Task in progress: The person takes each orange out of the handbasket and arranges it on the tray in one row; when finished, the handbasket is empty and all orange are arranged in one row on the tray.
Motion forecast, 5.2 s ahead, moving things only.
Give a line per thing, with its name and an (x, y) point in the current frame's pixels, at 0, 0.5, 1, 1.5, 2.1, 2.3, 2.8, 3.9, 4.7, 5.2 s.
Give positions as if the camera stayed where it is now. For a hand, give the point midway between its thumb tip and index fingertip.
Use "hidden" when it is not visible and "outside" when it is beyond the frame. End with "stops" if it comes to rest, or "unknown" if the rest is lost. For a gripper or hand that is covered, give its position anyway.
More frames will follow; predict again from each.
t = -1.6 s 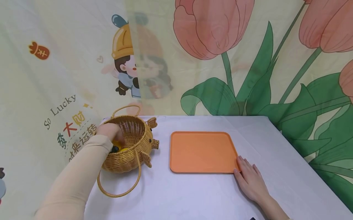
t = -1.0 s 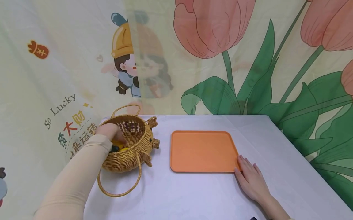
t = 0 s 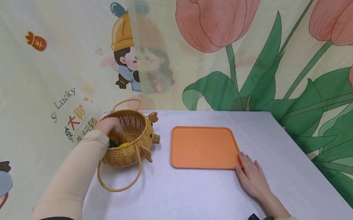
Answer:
yellow-orange citrus fruit: (115, 136) (119, 134) (125, 132) (128, 127) (128, 125) (129, 124) (132, 121) (149, 117) (157, 120) (159, 121)
left hand: (118, 138) (120, 136) (127, 132) (130, 127) (130, 124) (131, 123) (134, 118) (151, 115) (159, 119) (161, 119)

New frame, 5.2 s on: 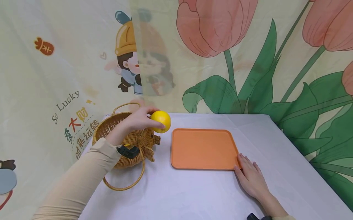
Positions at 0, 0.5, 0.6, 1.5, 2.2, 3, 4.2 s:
yellow-orange citrus fruit: (161, 122) (161, 123) (161, 123) (168, 124) (172, 129) (180, 137) (193, 141)
left hand: (162, 120) (163, 121) (163, 121) (170, 122) (174, 127) (182, 135) (194, 139)

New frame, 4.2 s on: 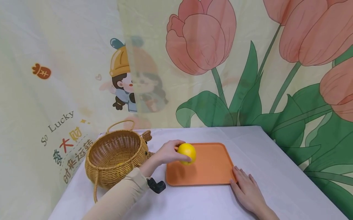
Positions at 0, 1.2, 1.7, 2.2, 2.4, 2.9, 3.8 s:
yellow-orange citrus fruit: (186, 154) (195, 155) (199, 157) (201, 158) (202, 159) (203, 160) (205, 162)
left hand: (188, 152) (197, 154) (201, 155) (203, 157) (204, 157) (205, 158) (208, 160)

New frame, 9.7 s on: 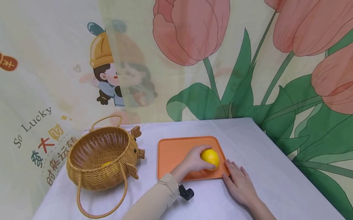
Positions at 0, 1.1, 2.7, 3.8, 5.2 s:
left hand: (214, 157) (213, 157) (212, 157) (211, 154) (204, 151)

